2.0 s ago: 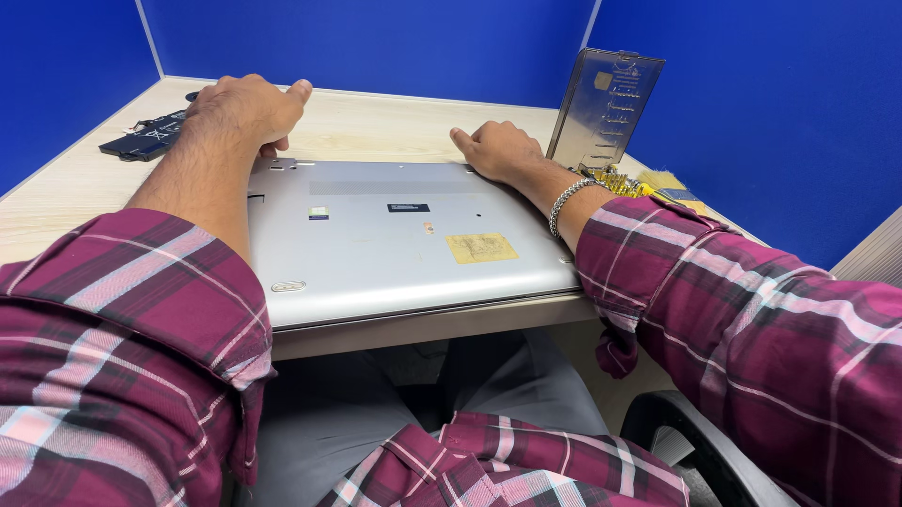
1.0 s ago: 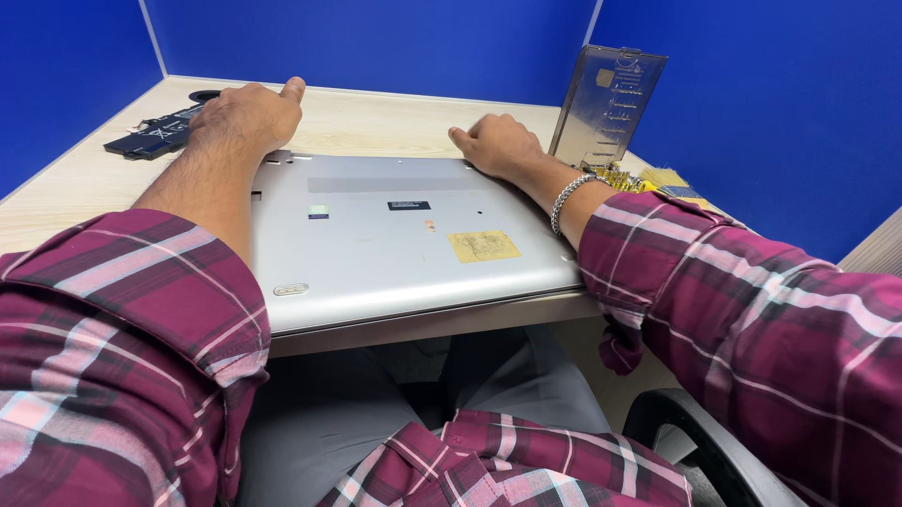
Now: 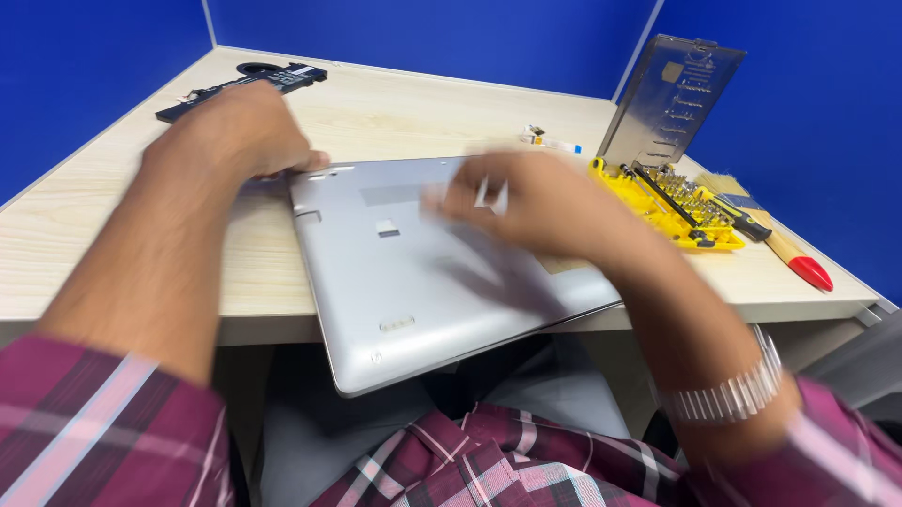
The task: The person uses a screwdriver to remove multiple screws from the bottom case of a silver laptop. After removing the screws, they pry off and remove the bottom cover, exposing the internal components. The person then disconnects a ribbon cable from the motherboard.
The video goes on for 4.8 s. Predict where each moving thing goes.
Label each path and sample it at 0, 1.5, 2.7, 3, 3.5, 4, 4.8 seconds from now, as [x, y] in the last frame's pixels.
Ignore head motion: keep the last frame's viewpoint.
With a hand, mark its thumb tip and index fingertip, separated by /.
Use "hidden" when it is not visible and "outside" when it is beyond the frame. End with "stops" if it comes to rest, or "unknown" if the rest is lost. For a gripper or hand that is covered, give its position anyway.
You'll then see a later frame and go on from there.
silver laptop: [451, 253] [469, 250] [446, 223] stops
yellow and black screwdriver: [736, 218] [740, 198] [420, 184] [415, 171] stops
small metal screwdriver bit: hidden hidden [403, 291] [400, 279] [394, 277] [399, 278] [400, 271]
left hand: [317, 168]/[272, 160] [400, 324]/[334, 360] [392, 240]/[404, 229] [400, 226]/[412, 195] [409, 222]/[395, 170] [432, 234]/[428, 169] [431, 231]/[427, 199]
right hand: [431, 207]/[455, 199] [750, 204]/[760, 188] [439, 118]/[456, 92] [455, 114]/[469, 85] [458, 111]/[470, 86] [442, 121]/[450, 97] [431, 99]/[438, 78]

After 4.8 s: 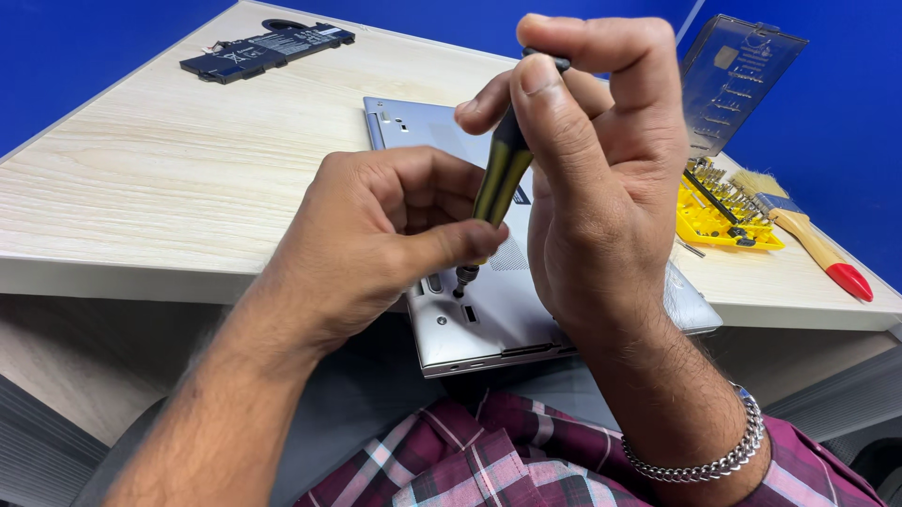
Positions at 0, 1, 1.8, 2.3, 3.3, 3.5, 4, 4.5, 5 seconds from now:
silver laptop: [516, 228] [516, 228] [516, 228] [516, 228] [516, 228] [516, 228] [516, 228] [516, 228] [500, 251]
yellow and black screwdriver: [505, 169] [508, 158] [512, 161] [501, 161] [511, 164] [509, 161] [498, 169] [569, 166] [594, 176]
small metal screwdriver bit: [459, 287] [461, 289] [463, 285] [459, 286] [463, 290] [463, 291] [460, 290] [542, 303] [546, 286]
left hand: [494, 241]/[488, 200] [510, 235]/[495, 181] [489, 209]/[507, 172] [507, 218]/[508, 181] [504, 228]/[500, 155] [502, 240]/[486, 156] [518, 243]/[486, 153] [414, 288]/[377, 362] [459, 337]/[489, 342]
right hand: [537, 88]/[545, 61] [540, 85]/[556, 73] [552, 84]/[560, 68] [548, 102]/[544, 89] [554, 101]/[563, 85] [548, 95]/[567, 86] [538, 105]/[558, 79] [621, 52]/[580, 26] [639, 68]/[602, 113]

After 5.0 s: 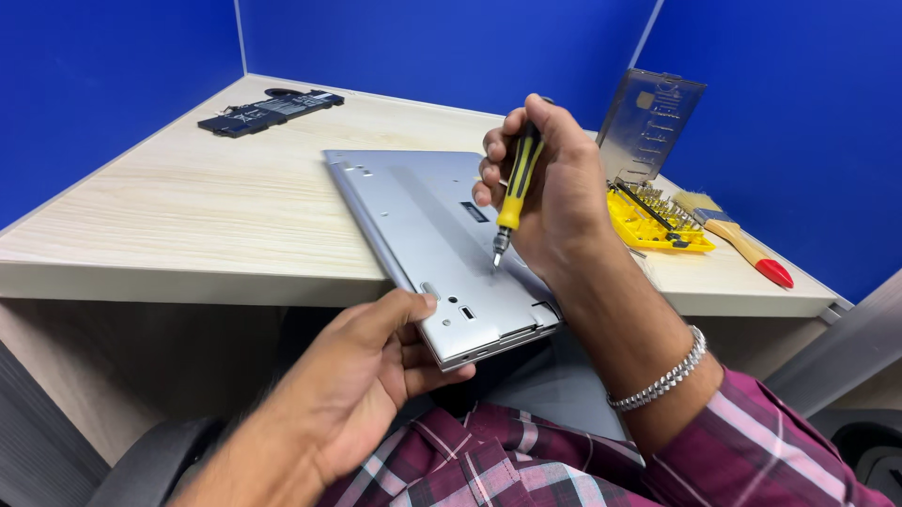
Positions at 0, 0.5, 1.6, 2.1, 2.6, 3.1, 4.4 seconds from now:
silver laptop: [458, 237] [402, 235] [420, 221] [420, 221] [420, 221] [441, 215] [447, 224]
yellow and black screwdriver: [520, 176] [509, 122] [379, 163] [378, 157] [394, 152] [630, 161] [598, 225]
small metal screwdriver bit: [496, 262] [440, 182] [371, 260] [374, 259] [381, 256] [569, 169] hidden
left hand: [428, 294]/[455, 305] [584, 290]/[587, 356] [372, 184]/[391, 185] [379, 206]/[396, 193] [426, 229]/[395, 172] [453, 284]/[441, 260] [465, 280]/[445, 253]
right hand: [538, 100]/[519, 131] [544, 65]/[503, 92] [412, 104]/[430, 59] [413, 110]/[426, 49] [434, 91]/[447, 51] [638, 162]/[656, 152] [696, 224]/[698, 210]

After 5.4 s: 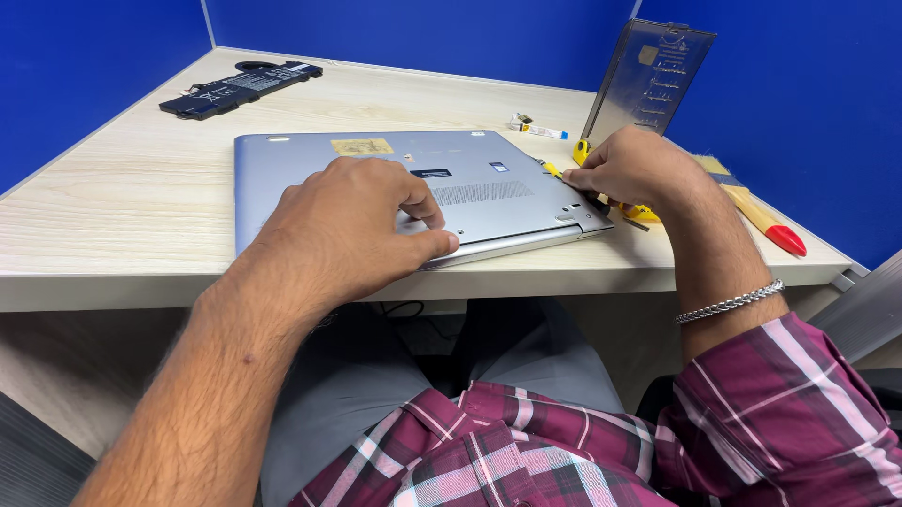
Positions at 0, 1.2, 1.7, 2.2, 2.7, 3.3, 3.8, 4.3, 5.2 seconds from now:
yellow and black screwdriver: [578, 187] [495, 207] [500, 225] [490, 199] [505, 195] [510, 191] [517, 198] [511, 205] [480, 224]
left hand: [454, 246]/[427, 236] [526, 199]/[500, 217] [535, 218]/[509, 262] [530, 192]/[511, 225] [551, 190]/[530, 228] [574, 195]/[552, 231] [577, 201]/[555, 237] [571, 201]/[548, 236] [539, 207]/[518, 236]
right hand: [570, 181]/[586, 176] [547, 133]/[535, 144] [584, 143]/[588, 154] [711, 170]/[709, 159] [699, 178]/[696, 168] [687, 170]/[689, 162] [680, 176]/[679, 168] [699, 164]/[698, 153] [676, 179]/[678, 174]

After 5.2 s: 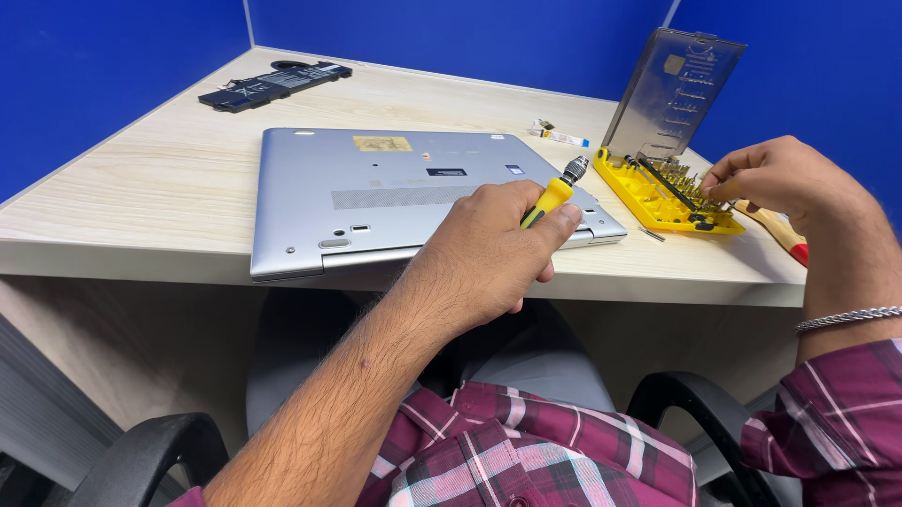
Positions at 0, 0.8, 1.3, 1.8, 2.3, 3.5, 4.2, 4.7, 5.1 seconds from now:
yellow and black screwdriver: [536, 215] [484, 262] [480, 315] [513, 344] [546, 321] [561, 282] [544, 298] [531, 307] [523, 307]
flat metal screwdriver bit: hidden [555, 195] [488, 211] [484, 243] [473, 246] [492, 221] [481, 227] stops
left hand: [575, 210]/[551, 238] [529, 253]/[507, 287] [502, 289]/[523, 304] [523, 294]/[537, 361] [522, 249]/[520, 342] [412, 132]/[374, 123] [407, 137]/[366, 124] stops
right hand: [708, 193]/[710, 188] [589, 176]/[575, 176] [512, 270]/[474, 271] [523, 307]/[484, 278] [505, 314]/[491, 270] [504, 258]/[512, 223] [488, 261]/[493, 238] [480, 260]/[486, 240] [476, 257]/[485, 237]

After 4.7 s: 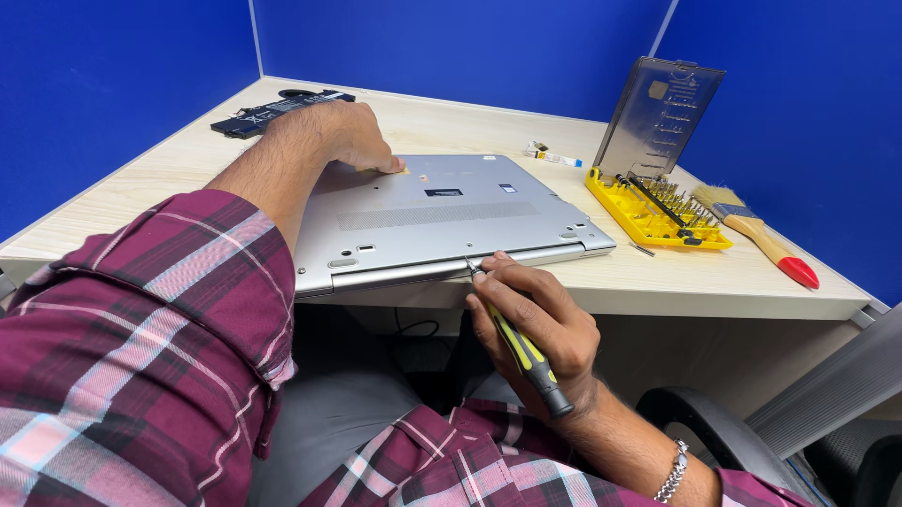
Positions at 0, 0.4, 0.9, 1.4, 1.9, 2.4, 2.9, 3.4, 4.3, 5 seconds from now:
silver laptop: [428, 213] [426, 214] [431, 212] [428, 228] [417, 230] stops
yellow and black screwdriver: [521, 345] [513, 345] [702, 273] [699, 294] [684, 341] [663, 351] [656, 366] [654, 366] [676, 177] hidden
flat metal screwdriver bit: [469, 263] [466, 264] [606, 237] [616, 262] [610, 277] [606, 276] [606, 282] [603, 277] hidden hidden
left hand: [398, 172]/[364, 159] [397, 172]/[362, 157] [554, 244]/[573, 199] [567, 276]/[601, 237] [537, 183]/[508, 163] [524, 184]/[485, 157] [527, 185]/[487, 156] [530, 196]/[486, 161] [571, 265]/[615, 252] [566, 252]/[586, 242]
right hand: [470, 297]/[475, 279] [466, 294]/[473, 276] [630, 249]/[633, 237] [629, 272]/[653, 264] [617, 302]/[634, 284] [606, 304]/[622, 284] [602, 313]/[617, 297] [598, 314]/[613, 298] [655, 190]/[655, 203] [600, 222]/[620, 255]

